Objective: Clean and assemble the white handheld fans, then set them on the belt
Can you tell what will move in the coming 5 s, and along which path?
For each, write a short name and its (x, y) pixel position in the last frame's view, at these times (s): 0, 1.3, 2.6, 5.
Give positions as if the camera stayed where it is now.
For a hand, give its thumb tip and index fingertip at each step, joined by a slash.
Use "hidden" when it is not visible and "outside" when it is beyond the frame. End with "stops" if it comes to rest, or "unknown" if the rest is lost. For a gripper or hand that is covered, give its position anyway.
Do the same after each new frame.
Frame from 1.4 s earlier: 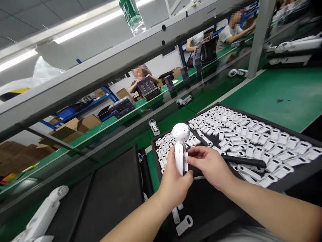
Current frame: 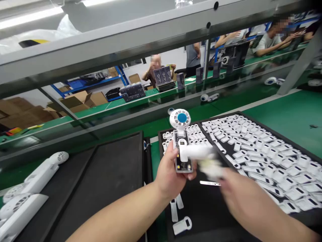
white handheld fan: (181, 139) (208, 164) (208, 165) (173, 114)
black-handled tool with padded white head: (216, 171) (230, 161) stops
metal tweezers: (210, 184) (210, 138) (211, 173) hidden
small white plastic cover: (183, 151) (201, 176) hidden hidden
left hand: (180, 150)/(181, 146) (208, 190)/(202, 178) (206, 183)/(203, 182) (114, 182)/(106, 161)
right hand: (228, 181)/(227, 190) (217, 143)/(212, 145) (229, 184)/(227, 189) (206, 193)/(196, 189)

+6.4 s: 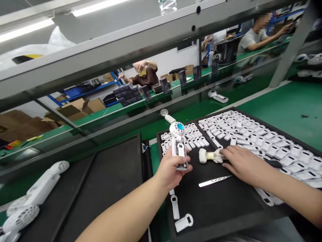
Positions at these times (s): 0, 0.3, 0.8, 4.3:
white handheld fan: (179, 145) (172, 142) (173, 144) (182, 113)
white handheld fan: (18, 223) (18, 223) (18, 223) (126, 157)
black-handled tool with padded white head: (229, 159) (228, 157) hidden (232, 166)
left hand: (187, 162)/(183, 148) (182, 159)/(179, 146) (185, 164)/(180, 146) (133, 178)/(131, 153)
right hand: (223, 160)/(220, 154) (224, 159)/(224, 161) unknown

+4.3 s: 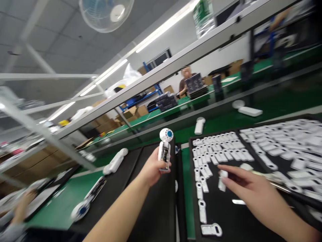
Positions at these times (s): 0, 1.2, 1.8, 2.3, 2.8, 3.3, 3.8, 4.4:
white handheld fan: (165, 149) (204, 141) (202, 141) (205, 145) (211, 149) (197, 144) (196, 147) (219, 160)
black-handled tool with padded white head: (279, 186) (271, 168) (255, 168) (268, 174) (273, 195) (279, 183) (268, 188) (256, 151)
small white plastic cover: (222, 180) (211, 149) (211, 151) (215, 156) (220, 165) (213, 154) (207, 158) (229, 175)
left hand: (169, 165)/(168, 148) (218, 158)/(212, 147) (220, 163)/(216, 149) (226, 164)/(218, 155) (232, 173)/(222, 158) (225, 167)/(215, 152) (205, 145)/(214, 149) (239, 185)/(232, 169)
right hand: (223, 178)/(221, 170) (279, 172)/(275, 173) (256, 167)/(258, 175) (271, 177)/(275, 187) (256, 182)/(261, 190) (275, 186)/(282, 192) (269, 188)/(277, 195) (258, 153)/(263, 161)

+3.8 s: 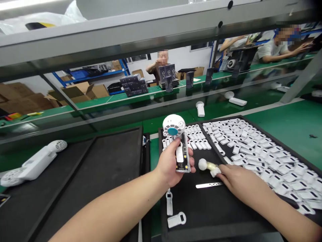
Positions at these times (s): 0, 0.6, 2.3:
white handheld fan: (178, 143) (204, 160) (189, 147)
black-handled tool with padded white head: (220, 173) (227, 144) hidden
small white plastic cover: (180, 153) (202, 170) (191, 159)
left hand: (179, 139)/(187, 143) (211, 179)/(203, 163) (192, 158)/(192, 153)
right hand: (220, 172)/(223, 176) (225, 145)/(226, 153) unknown

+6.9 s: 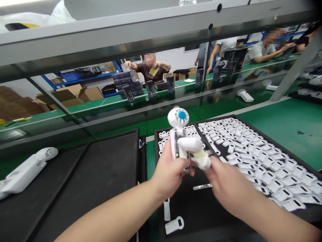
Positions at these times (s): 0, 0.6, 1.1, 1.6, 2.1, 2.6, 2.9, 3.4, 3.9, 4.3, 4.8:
white handheld fan: (179, 136) (170, 141) (177, 143) (199, 163) (192, 162) (195, 159) (194, 160) (194, 162) (195, 160) (195, 161) (194, 164)
black-handled tool with padded white head: (204, 161) (202, 184) (213, 158) stops
metal tweezers: (204, 187) (204, 187) (204, 187) (209, 145) (206, 166) (205, 173) (203, 175) hidden hidden hidden hidden
small white plastic cover: (182, 152) (173, 151) (178, 153) (185, 160) (193, 167) hidden hidden hidden hidden hidden hidden
left hand: (188, 162)/(183, 142) (172, 144)/(174, 146) (188, 160)/(182, 151) (201, 163)/(195, 170) (199, 175)/(195, 168) (200, 176)/(198, 175) (201, 178)/(197, 178) (200, 182)/(198, 182) (200, 180)/(198, 177) (199, 179)/(197, 179) (198, 182)/(198, 183)
right hand: (219, 163)/(213, 174) (208, 187)/(210, 200) (208, 180)/(199, 172) (216, 151)/(207, 147) (217, 167)/(226, 174) (225, 174)/(226, 183) (226, 180)/(224, 186) (222, 180)/(220, 185) (223, 176)/(222, 181) (222, 180)/(222, 185) (221, 184)/(216, 185)

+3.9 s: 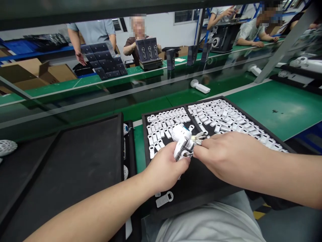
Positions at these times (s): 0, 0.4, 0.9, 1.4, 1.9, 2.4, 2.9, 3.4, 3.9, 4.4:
white handheld fan: (183, 142) (183, 143) (182, 145) (182, 145) (174, 141) (173, 142) (172, 140) (178, 138) (179, 141) (180, 144)
metal tweezers: hidden hidden hidden hidden (194, 170) (194, 170) (196, 160) (189, 153) hidden hidden
left hand: (188, 160)/(185, 157) (187, 159)/(185, 159) (185, 162)/(185, 163) (187, 163)/(185, 161) (182, 149)/(178, 143) (183, 148)/(177, 141) (182, 148)/(176, 143) (184, 154)/(183, 150) (184, 158)/(183, 156) (184, 160)/(184, 160)
right hand: (210, 154)/(209, 159) (209, 158)/(209, 163) (207, 161)/(203, 163) (206, 157)/(204, 161) (195, 156)/(192, 149) (205, 144)/(206, 142) (203, 158)/(198, 161) (206, 151)/(204, 158) (203, 159)/(202, 164) (198, 157)/(197, 160)

